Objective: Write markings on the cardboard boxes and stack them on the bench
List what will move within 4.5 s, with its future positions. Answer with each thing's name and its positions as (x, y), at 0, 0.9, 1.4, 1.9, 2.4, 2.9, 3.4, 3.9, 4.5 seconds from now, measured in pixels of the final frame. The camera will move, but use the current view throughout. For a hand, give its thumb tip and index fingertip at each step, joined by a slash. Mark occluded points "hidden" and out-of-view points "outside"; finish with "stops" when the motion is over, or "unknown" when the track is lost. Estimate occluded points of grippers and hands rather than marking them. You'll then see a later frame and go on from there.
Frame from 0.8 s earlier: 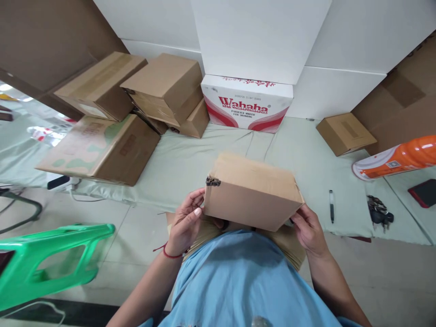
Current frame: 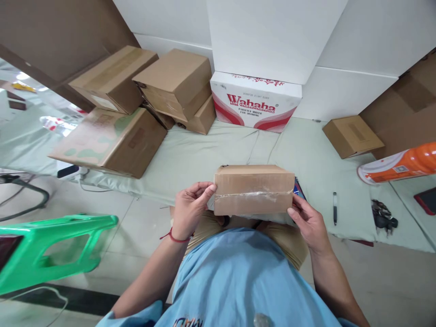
small plain cardboard box with black corner mark: (253, 190) (254, 194) (239, 191) (259, 186) (252, 187) (249, 194) (247, 192) (249, 190) (245, 188)
pen with black grip: (334, 208) (334, 208) (334, 208) (334, 208) (334, 208) (334, 208) (336, 205) (357, 204) (279, 164)
left hand: (217, 186)/(216, 187) (221, 192)/(219, 187) (215, 174)/(210, 182) (231, 170)/(226, 170) (223, 162)/(224, 170) (219, 178)/(212, 172) (233, 191)/(223, 168) (245, 190)/(244, 171) (271, 232)/(266, 184)
right hand: (288, 210)/(287, 194) (303, 189)/(297, 194) (276, 201)/(275, 188) (299, 190)/(298, 172) (295, 212)/(289, 194) (264, 256)/(248, 228) (328, 206)/(338, 208) (339, 196)/(345, 204) (265, 160)/(264, 161)

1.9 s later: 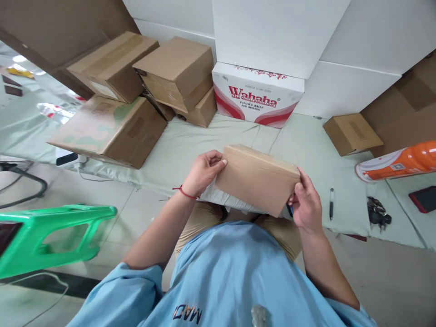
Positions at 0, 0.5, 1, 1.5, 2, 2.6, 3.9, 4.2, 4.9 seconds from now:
small plain cardboard box with black corner mark: (258, 179) (251, 179) (248, 187) (246, 185) (248, 182) (244, 181) (243, 183) (243, 183) hidden
pen with black grip: (331, 203) (331, 203) (331, 203) (333, 201) (353, 199) (276, 156) (277, 158) (279, 160) (279, 161)
left hand: (231, 162)/(226, 163) (223, 154)/(224, 163) (219, 170)/(212, 165) (233, 182)/(223, 161) (244, 182)/(243, 163) (268, 224)/(265, 177) stops
right hand: (297, 183)/(297, 167) (293, 205)/(287, 187) (261, 245)/(246, 219) (325, 202)/(335, 204) (336, 191)/(341, 200) (265, 154)/(264, 155) (268, 152)/(268, 154) (270, 155)/(269, 156) (266, 157)/(265, 159)

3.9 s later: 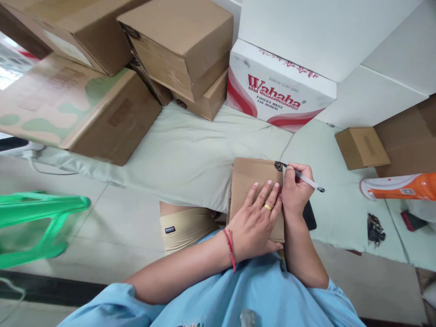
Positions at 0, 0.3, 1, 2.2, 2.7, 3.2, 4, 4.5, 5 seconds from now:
black smartphone: (309, 216) (309, 216) (309, 216) (297, 201) (304, 199) (290, 191) (297, 201) (298, 210) (298, 210)
pen with black grip: (303, 177) (305, 180) (305, 181) (337, 215) stops
right hand: (290, 166)/(289, 168) (292, 170)/(291, 171) (287, 172)/(285, 173) (289, 210)/(306, 201) (293, 204)/(312, 201) (270, 197)/(302, 191) (288, 203)/(306, 201) (280, 224)/(280, 198) (278, 230)/(280, 191)

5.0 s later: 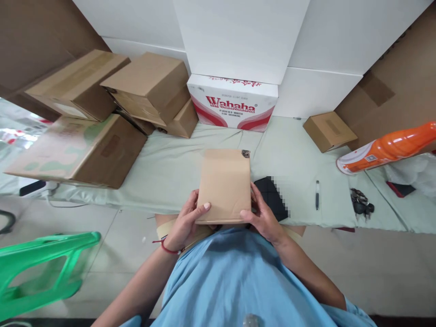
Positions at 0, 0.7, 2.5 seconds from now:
small plain cardboard box with black corner mark: (224, 186) (305, 139) (290, 125)
medium taped brown cardboard box: (147, 86) (147, 86) (192, 174)
left hand: (211, 202)/(211, 192) (219, 210)/(223, 207) (156, 186)/(172, 190)
right hand: (242, 212)/(248, 181) (321, 144)/(320, 145) (255, 194)/(255, 181)

